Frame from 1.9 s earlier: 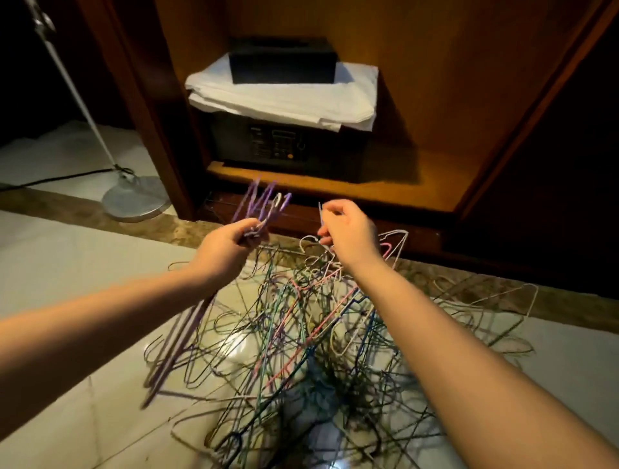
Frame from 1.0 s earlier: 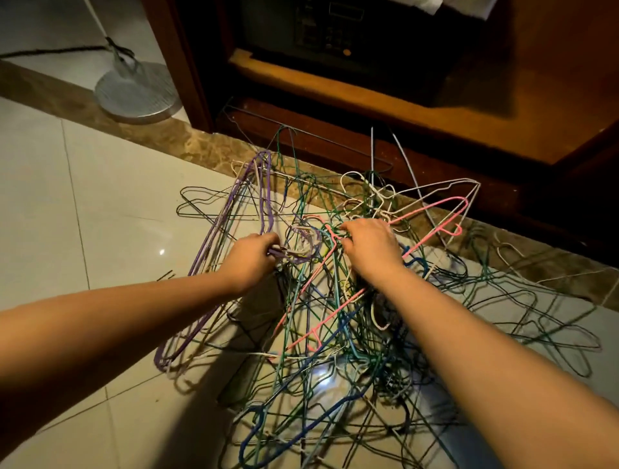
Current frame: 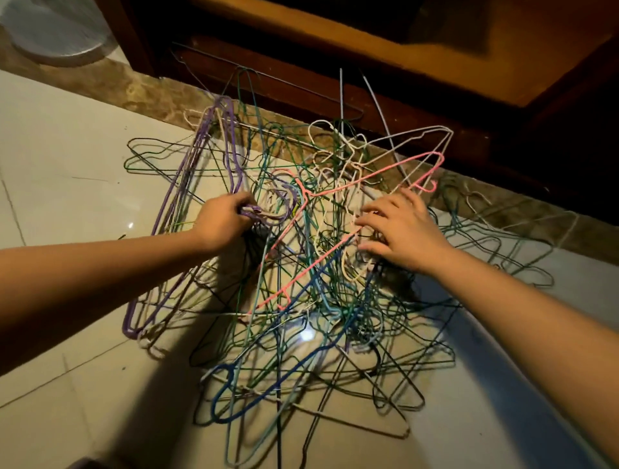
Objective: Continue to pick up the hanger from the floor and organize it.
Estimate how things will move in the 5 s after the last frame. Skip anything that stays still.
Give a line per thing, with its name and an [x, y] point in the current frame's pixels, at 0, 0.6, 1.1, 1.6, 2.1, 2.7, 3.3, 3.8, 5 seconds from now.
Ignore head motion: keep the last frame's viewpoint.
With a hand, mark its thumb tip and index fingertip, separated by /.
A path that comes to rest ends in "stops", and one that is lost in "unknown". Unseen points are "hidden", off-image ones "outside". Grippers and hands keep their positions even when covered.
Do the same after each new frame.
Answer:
bunch of purple and white hangers: [193, 220] [185, 210] [143, 182] [228, 234] [271, 222] [243, 213] [245, 205] [238, 199] [233, 207]
cream wire hanger: hidden hidden hidden hidden hidden [414, 238] [390, 233] [391, 229] [407, 207]
pink plastic hanger: [329, 222] [338, 213] [336, 212] [343, 198] [336, 204] stops
left hand: [248, 214]/[256, 206] [226, 187]/[231, 185] [192, 186]/[200, 189] [291, 238]/[284, 238] [299, 225]/[318, 223] [280, 201]/[300, 189] [269, 200]/[293, 188] [268, 196]/[288, 185] [285, 202]/[291, 205]
right hand: [354, 244]/[358, 224] [373, 204]/[369, 193] [369, 220]/[368, 193] [333, 262]/[337, 217] [347, 259]/[359, 229] [319, 267]/[322, 243] [389, 206]/[392, 197] [382, 192]/[383, 200] [395, 166]/[392, 170]

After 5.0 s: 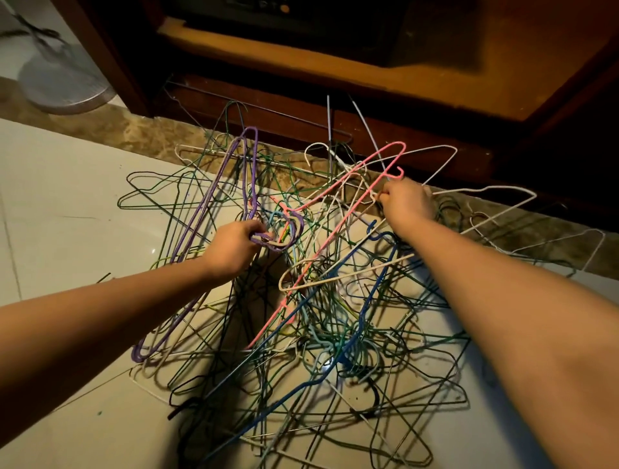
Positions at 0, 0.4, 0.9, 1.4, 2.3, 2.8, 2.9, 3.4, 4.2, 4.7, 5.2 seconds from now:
bunch of purple and white hangers: [211, 242] [210, 244] [201, 236] [262, 261] [189, 195] [195, 230] [194, 231] [194, 228] [187, 223] [175, 237] [252, 294]
cream wire hanger: [401, 232] [412, 234] [452, 261] [479, 264] hidden hidden hidden hidden hidden hidden hidden
white wire hanger: [382, 193] [382, 193] [382, 193] [382, 193] [382, 193] [382, 193] [371, 204] [389, 202] [436, 233] [503, 319] [430, 364]
left hand: [266, 234]/[273, 237] [261, 236]/[269, 234] [250, 224]/[255, 220] [345, 176]/[351, 196] [238, 135]/[252, 141] [232, 222]/[251, 209] [232, 225]/[249, 209] [240, 225]/[251, 215] [234, 202]/[237, 196] [249, 178]/[252, 191] [331, 183]/[335, 193]
right hand: [385, 190]/[383, 194] [395, 191]/[399, 196] [448, 213]/[444, 221] [521, 178]/[510, 209] [393, 233]/[395, 221] [373, 190]/[372, 170] [359, 184]/[361, 167] [363, 165]/[376, 172] [451, 181]/[452, 195] [513, 205]/[508, 227] [390, 156]/[395, 176]

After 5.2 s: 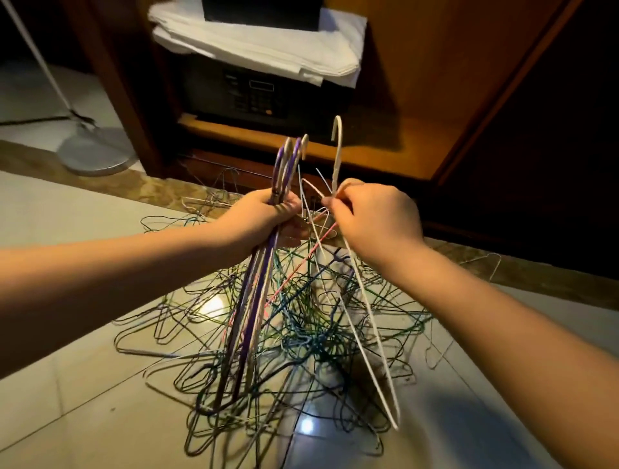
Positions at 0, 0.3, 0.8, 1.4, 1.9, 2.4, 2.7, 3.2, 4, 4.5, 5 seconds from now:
bunch of purple and white hangers: [259, 266] [267, 267] [174, 242] [157, 249] [212, 245] [213, 250] [214, 249] [207, 258] [203, 260] stops
white wire hanger: [348, 276] [294, 267] hidden hidden hidden hidden hidden hidden hidden hidden hidden
pale lavender wire hanger: [319, 209] [319, 209] [319, 209] [319, 209] [325, 223] [330, 225] [331, 229] [328, 237] [324, 195] [331, 213] [329, 219]
left hand: [301, 204]/[303, 209] [302, 218]/[319, 183] [213, 178]/[210, 185] [198, 223]/[199, 221] [250, 229]/[252, 225] [253, 252]/[254, 240] [256, 249]/[257, 239] [250, 254]/[252, 245] [247, 247]/[249, 243] [244, 250]/[244, 243] [240, 253]/[243, 241]
right hand: [326, 188]/[332, 200] [297, 185]/[303, 197] [331, 224]/[326, 223] [317, 205]/[316, 196] [350, 236]/[347, 237] [365, 225]/[359, 225] [361, 235]/[356, 235] [357, 259]/[352, 258] [360, 203]/[353, 205] [363, 234]/[355, 225] [371, 268]/[368, 266]

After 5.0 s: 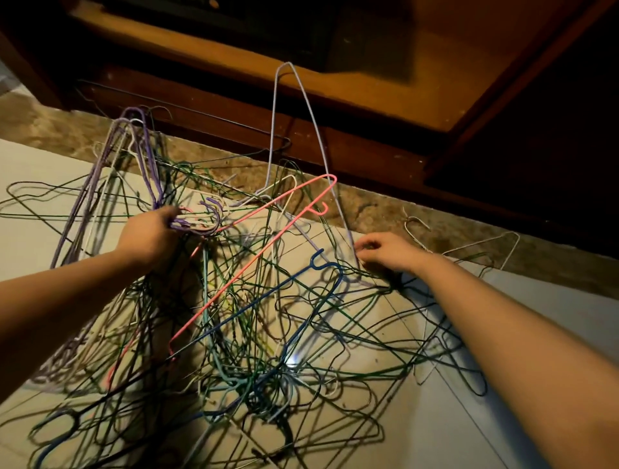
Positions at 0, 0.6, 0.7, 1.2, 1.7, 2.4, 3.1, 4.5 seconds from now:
bunch of purple and white hangers: [114, 237] [107, 240] [106, 240] [106, 241] [102, 246] [24, 263] outside outside
pale lavender wire hanger: [308, 179] [307, 167] [309, 167] [315, 134] [375, 46] [278, 55] [117, 65] [119, 119]
left hand: [175, 230]/[181, 211] [173, 227]/[179, 205] [172, 226]/[180, 207] [173, 223]/[180, 211] [169, 227]/[174, 216] [104, 187]/[115, 198] outside outside
right hand: [356, 252]/[353, 247] [362, 201]/[357, 210] [369, 190]/[362, 198] [387, 174]/[380, 175] [431, 139]/[417, 140] [360, 151]/[345, 155] [229, 172]/[210, 180] [154, 215]/[159, 180]

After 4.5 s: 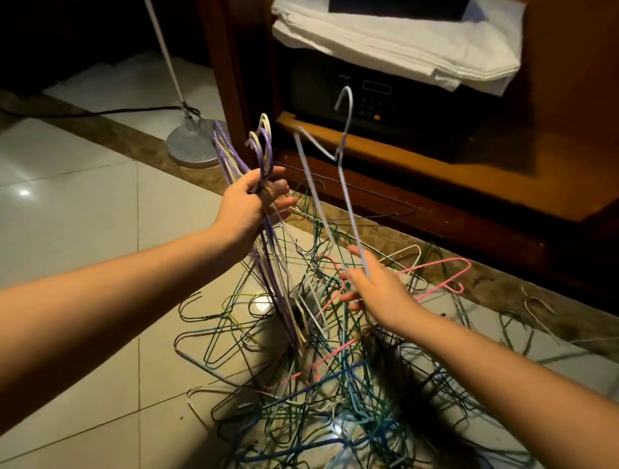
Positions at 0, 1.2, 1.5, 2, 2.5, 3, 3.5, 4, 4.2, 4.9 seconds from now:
bunch of purple and white hangers: [263, 237] [236, 277] [243, 276] [245, 280] [248, 284] [248, 292] [244, 296] [239, 307] [245, 310] [233, 300]
pink plastic hanger: [372, 314] [361, 308] [372, 306] [379, 295] [383, 290] [384, 299] [376, 308] [379, 295] [380, 293] [370, 312]
left hand: [284, 183]/[284, 171] [282, 246]/[282, 248] [292, 263]/[291, 262] [300, 274]/[298, 272] [301, 274]/[301, 271] [295, 276]/[293, 277] [297, 267]/[290, 271] [297, 311]/[290, 306] [302, 320]/[294, 306] [280, 279]/[279, 275]
right hand: [346, 264]/[345, 239] [371, 322]/[369, 313] [363, 328]/[377, 313] [391, 312]/[403, 300] [406, 296]/[409, 279] [360, 369]/[363, 340] [344, 359]/[341, 343] [326, 363]/[330, 329] [334, 347]/[341, 328] [322, 353]/[321, 337]

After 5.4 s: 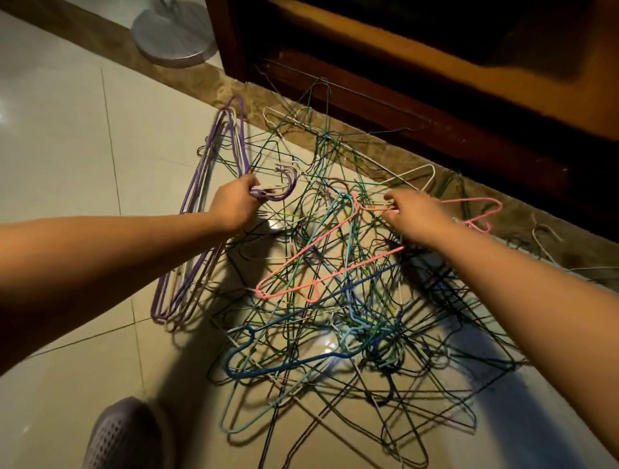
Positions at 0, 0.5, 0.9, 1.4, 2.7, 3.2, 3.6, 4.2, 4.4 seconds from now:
bunch of purple and white hangers: [211, 211] [216, 211] [201, 199] [178, 189] [186, 197] [191, 190] [191, 189] [189, 184] [187, 182]
pink plastic hanger: [368, 235] [351, 241] [331, 252] [317, 244] [311, 255] [301, 260] [302, 257] [295, 249] [295, 251]
left hand: [265, 191]/[260, 190] [270, 197]/[264, 194] [253, 172]/[247, 172] [230, 158]/[224, 162] [231, 187]/[233, 178] [232, 175]/[236, 171] [232, 173]/[238, 171] [232, 164]/[235, 162] [234, 167]/[233, 165]
right hand: [382, 212]/[385, 196] [368, 219]/[365, 215] [347, 236]/[342, 237] [332, 213]/[330, 236] [356, 191]/[340, 187] [351, 195]/[343, 197] [358, 196]/[358, 193] [358, 221]/[359, 199] [359, 218]/[358, 215]

